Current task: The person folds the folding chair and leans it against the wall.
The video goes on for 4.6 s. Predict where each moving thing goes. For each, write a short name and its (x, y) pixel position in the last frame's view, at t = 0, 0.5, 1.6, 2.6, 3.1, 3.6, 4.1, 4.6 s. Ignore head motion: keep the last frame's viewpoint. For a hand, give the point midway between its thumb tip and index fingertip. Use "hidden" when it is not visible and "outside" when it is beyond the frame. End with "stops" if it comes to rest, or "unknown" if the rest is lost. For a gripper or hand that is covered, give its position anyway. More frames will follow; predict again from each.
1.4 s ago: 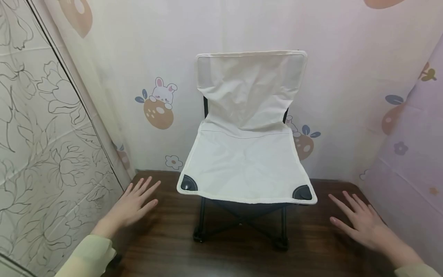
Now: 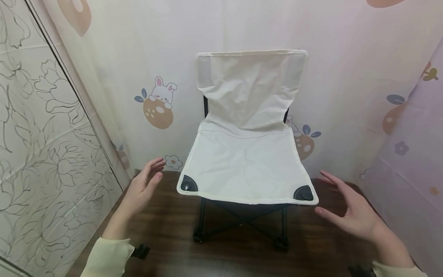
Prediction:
left hand: (167, 166) (174, 175) (192, 189) stops
right hand: (326, 192) (320, 196) (315, 200) (315, 201) (314, 200) (313, 199) (313, 199) (311, 196)

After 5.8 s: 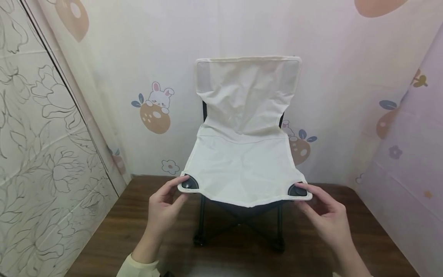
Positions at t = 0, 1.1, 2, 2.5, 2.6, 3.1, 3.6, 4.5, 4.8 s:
left hand: (194, 187) (195, 185) (197, 183) (197, 182) (197, 182) (198, 181) (199, 181) (201, 177) (201, 176)
right hand: (306, 195) (304, 192) (304, 190) (304, 190) (304, 190) (304, 188) (303, 187) (302, 184) (302, 183)

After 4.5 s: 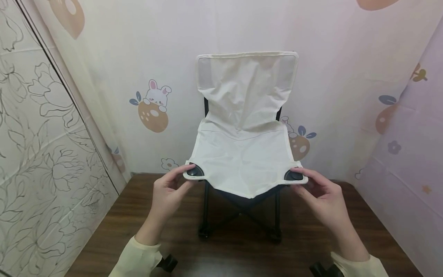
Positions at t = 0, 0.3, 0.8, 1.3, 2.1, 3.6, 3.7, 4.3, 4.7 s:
left hand: (200, 175) (201, 174) (202, 172) (203, 171) (206, 168) (209, 165) stops
right hand: (302, 180) (301, 179) (301, 176) (300, 175) (300, 172) (298, 169) stops

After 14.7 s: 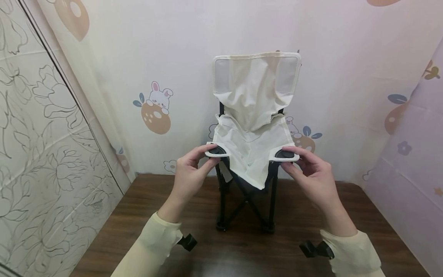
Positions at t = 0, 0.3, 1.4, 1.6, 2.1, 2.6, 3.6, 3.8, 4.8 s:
right hand: (292, 158) (292, 158) (290, 156) (290, 156) (290, 155) (289, 155) (286, 154) (286, 154) (282, 150)

